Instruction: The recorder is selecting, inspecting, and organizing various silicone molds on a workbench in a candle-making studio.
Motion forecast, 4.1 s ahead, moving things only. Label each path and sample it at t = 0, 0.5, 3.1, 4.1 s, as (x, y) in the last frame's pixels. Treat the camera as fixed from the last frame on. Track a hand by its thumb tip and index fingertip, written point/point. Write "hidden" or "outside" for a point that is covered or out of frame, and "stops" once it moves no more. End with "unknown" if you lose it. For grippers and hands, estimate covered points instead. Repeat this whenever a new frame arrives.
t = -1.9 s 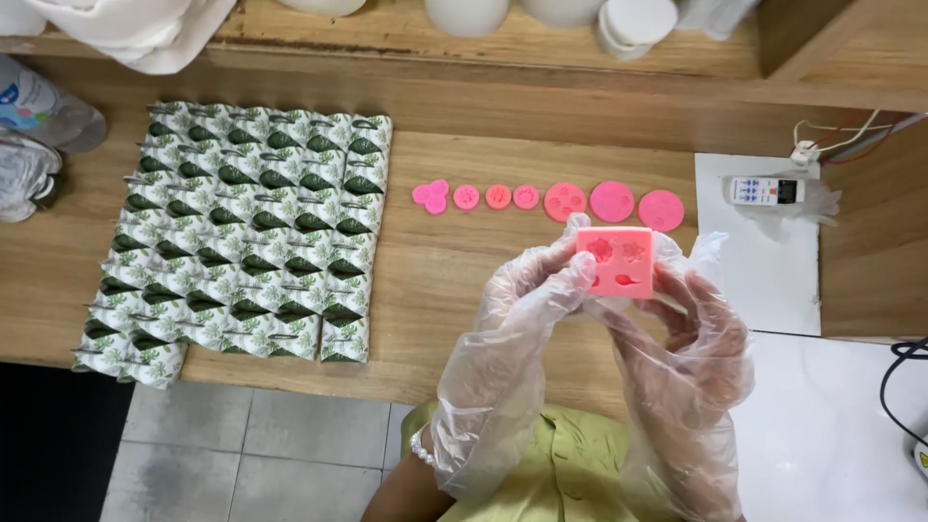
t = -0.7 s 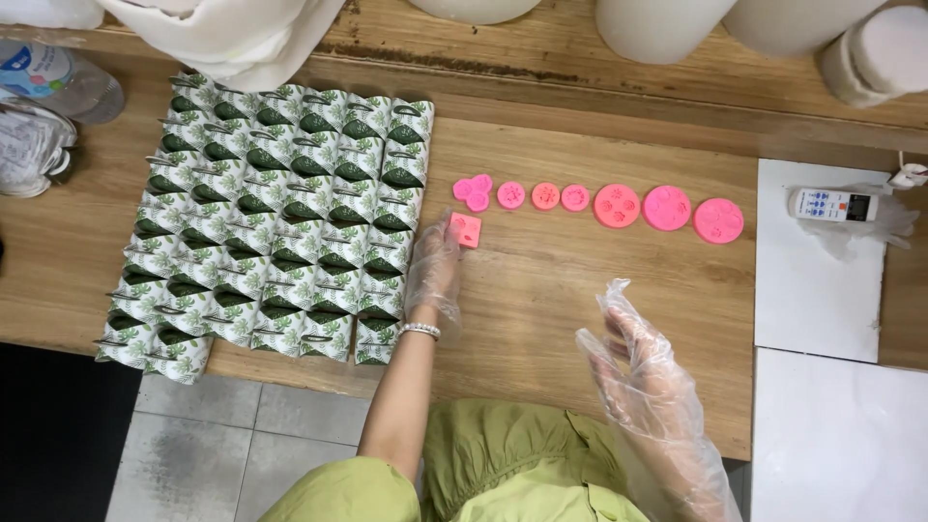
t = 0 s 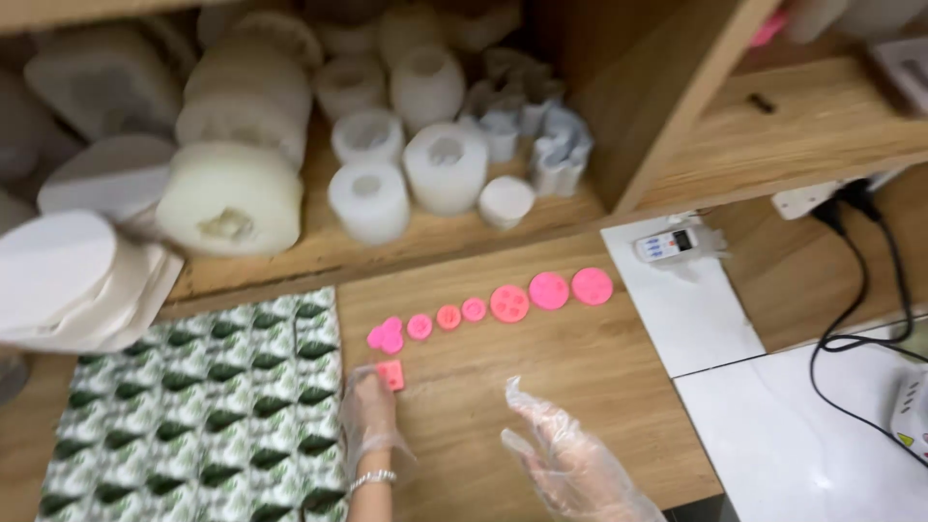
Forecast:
square coral-pink mold: (390, 376) hidden (406, 366) (406, 366)
flat pink trapezoid mold: hidden hidden (469, 384) (442, 359)
left hand: (379, 373)/(375, 370) (493, 332)/(484, 298) (474, 403)/(475, 396) (447, 377)/(450, 362)

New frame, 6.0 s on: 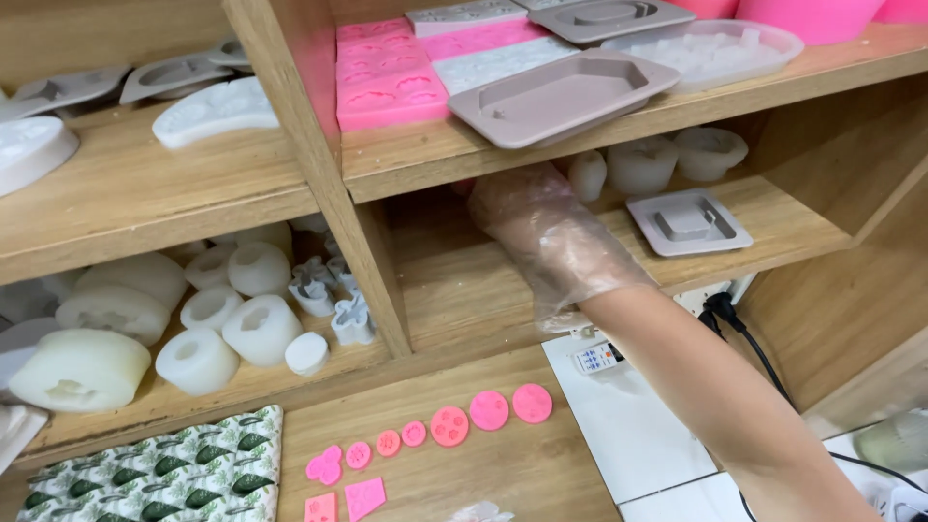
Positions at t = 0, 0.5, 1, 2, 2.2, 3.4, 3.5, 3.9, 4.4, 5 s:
large round pink flower mold: hidden (528, 376) outside (411, 498) (406, 501) (420, 495) stops
small pink mold with petal pattern: hidden (562, 203) (562, 203) (562, 203) (562, 203) (562, 203) (562, 203) (562, 203) (571, 202) (585, 201)
right hand: (487, 199)/(484, 184) (501, 418)/(540, 344) outside (391, 520)/(416, 462) outside/(413, 462) (574, 475)/(597, 447) (588, 456)/(613, 429) (576, 248)/(587, 220) (541, 190)/(553, 168) (562, 217)/(575, 176)

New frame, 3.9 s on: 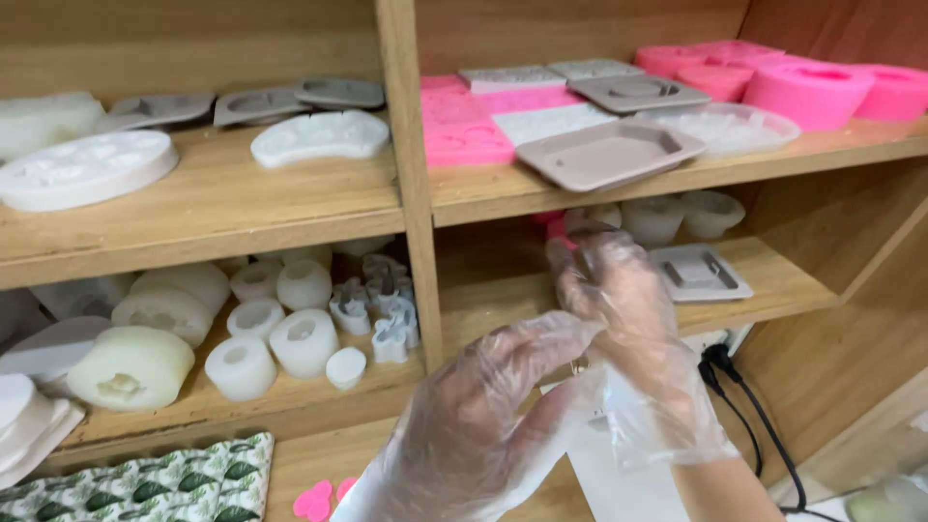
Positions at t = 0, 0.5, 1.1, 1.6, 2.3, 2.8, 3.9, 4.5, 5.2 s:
small pink mold with deep cavity: (548, 218) hidden hidden hidden outside (427, 497) (446, 506) stops
small pink mold with petal pattern: (560, 232) (567, 229) (577, 225) (646, 351) outside outside (481, 491) (470, 491) (474, 497)
left hand: (581, 394)/(575, 344) (569, 196)/(565, 171) (560, 176)/(538, 143) (570, 190)/(546, 160) outside (426, 519)/(417, 487) outside outside outside/(527, 471)
right hand: (570, 263)/(580, 239) (538, 215)/(548, 197) (558, 236)/(570, 202) (629, 375)/(665, 322) outside outside (462, 505)/(469, 470) (458, 494)/(459, 471) (615, 487)/(623, 459)

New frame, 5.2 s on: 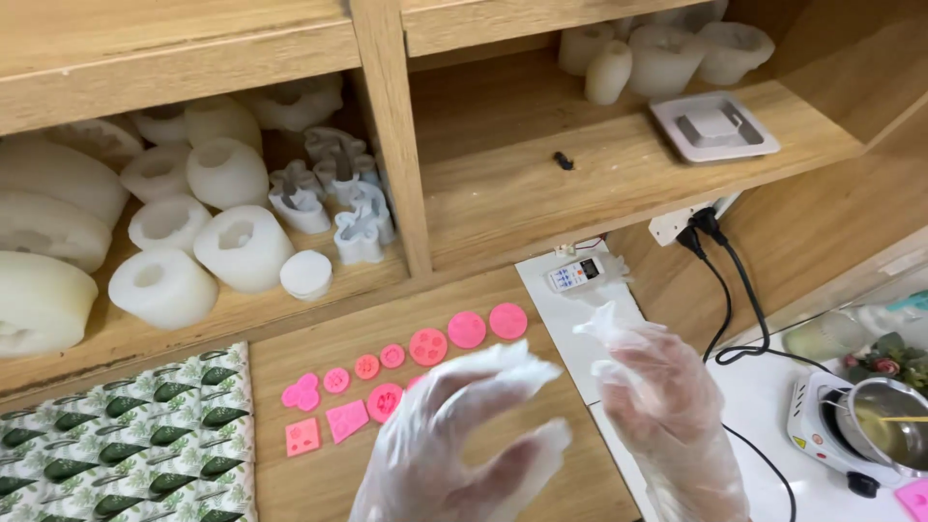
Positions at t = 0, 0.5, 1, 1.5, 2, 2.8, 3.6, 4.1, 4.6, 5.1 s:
small cream egg-shaped mold: (608, 71) (635, 68) (625, 69) (657, 225) (543, 441) (473, 378) (468, 381) (477, 372) stops
left hand: (544, 436)/(516, 373) (648, 90)/(641, 20) (670, 85)/(635, 22) (703, 257)/(682, 181) (576, 478)/(537, 410) outside/(402, 508) outside/(416, 505) (494, 482)/(473, 433) (658, 84)/(623, 5) (647, 86)/(620, 68)
right hand: (601, 375)/(614, 347) (621, 452)/(608, 439) (635, 442)/(648, 435) (642, 416)/(669, 363) (534, 489)/(533, 408) (465, 396)/(460, 361) (463, 397)/(461, 365) (552, 400)/(565, 364) (600, 416)/(614, 384) (677, 425)/(691, 398)

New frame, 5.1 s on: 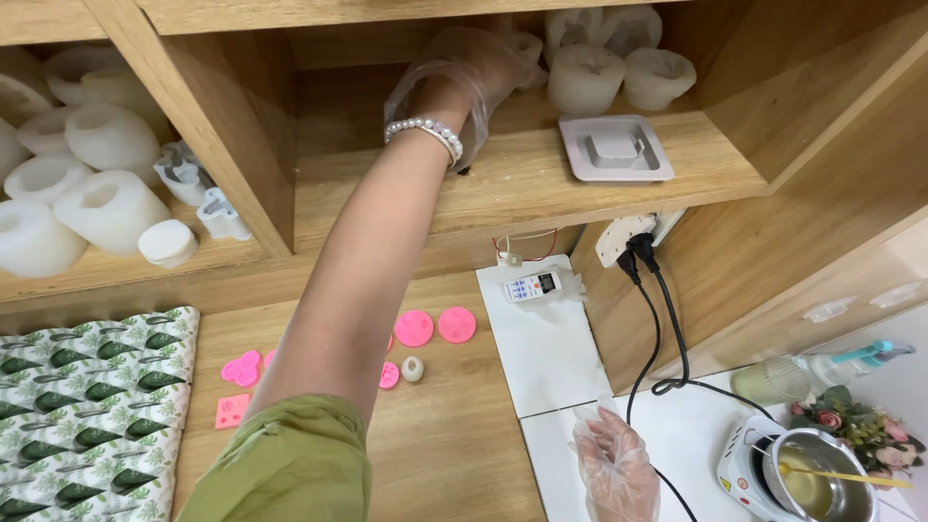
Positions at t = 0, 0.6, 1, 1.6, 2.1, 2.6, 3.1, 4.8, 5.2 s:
small white cylindrical mold: (523, 52) (547, 48) (521, 268) (445, 439) (462, 366) (442, 351) (439, 356) hidden hidden
square gray tray mold: (615, 148) (615, 148) (615, 148) (615, 148) (615, 148) (615, 148) (615, 148) (615, 148) (591, 123)
left hand: (540, 81)/(520, 61) (540, 95)/(530, 43) (474, 296)/(468, 201) (421, 447)/(412, 383) (379, 462)/(359, 405) (374, 466)/(353, 414) (373, 471)/(356, 421) (513, 4)/outside outside
right hand: (578, 438)/(599, 413) (524, 422)/(537, 388) (517, 392)/(529, 357) (460, 440)/(458, 419) (457, 365)/(463, 352) (438, 340)/(445, 343) (438, 351)/(453, 354) (618, 281)/(632, 258) (585, 161)/(590, 125)

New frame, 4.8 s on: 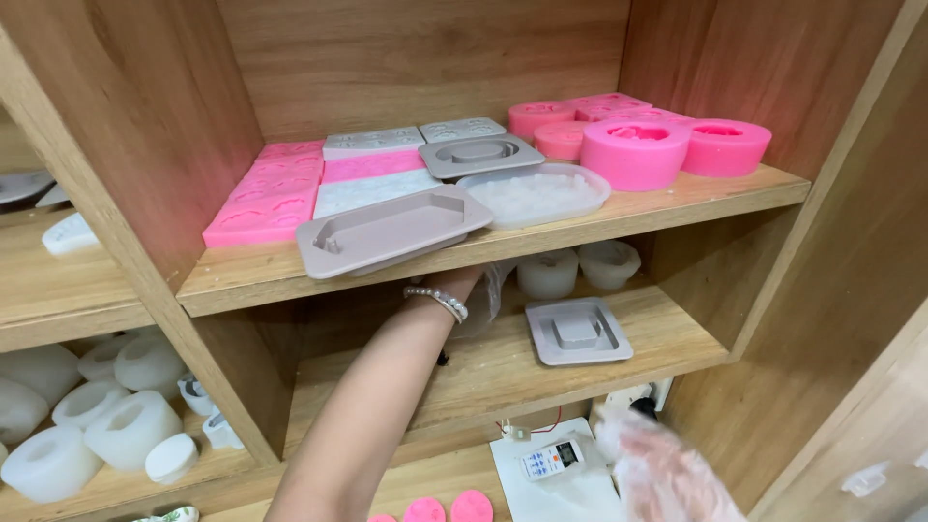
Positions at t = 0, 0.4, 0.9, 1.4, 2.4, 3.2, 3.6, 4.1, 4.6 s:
translucent white oblong figure mold: hidden hidden (502, 298) outside outside outside outside stops
left hand: (495, 226)/(480, 205) (481, 220)/(470, 206) (495, 270)/(499, 251) outside outside outside outside (584, 283)/(570, 242) (543, 225)/(525, 196)
right hand: (638, 479)/(645, 454) (571, 368)/(569, 336) (583, 371)/(581, 341) outside outside outside outside (664, 345)/(650, 352) (653, 371)/(657, 344)

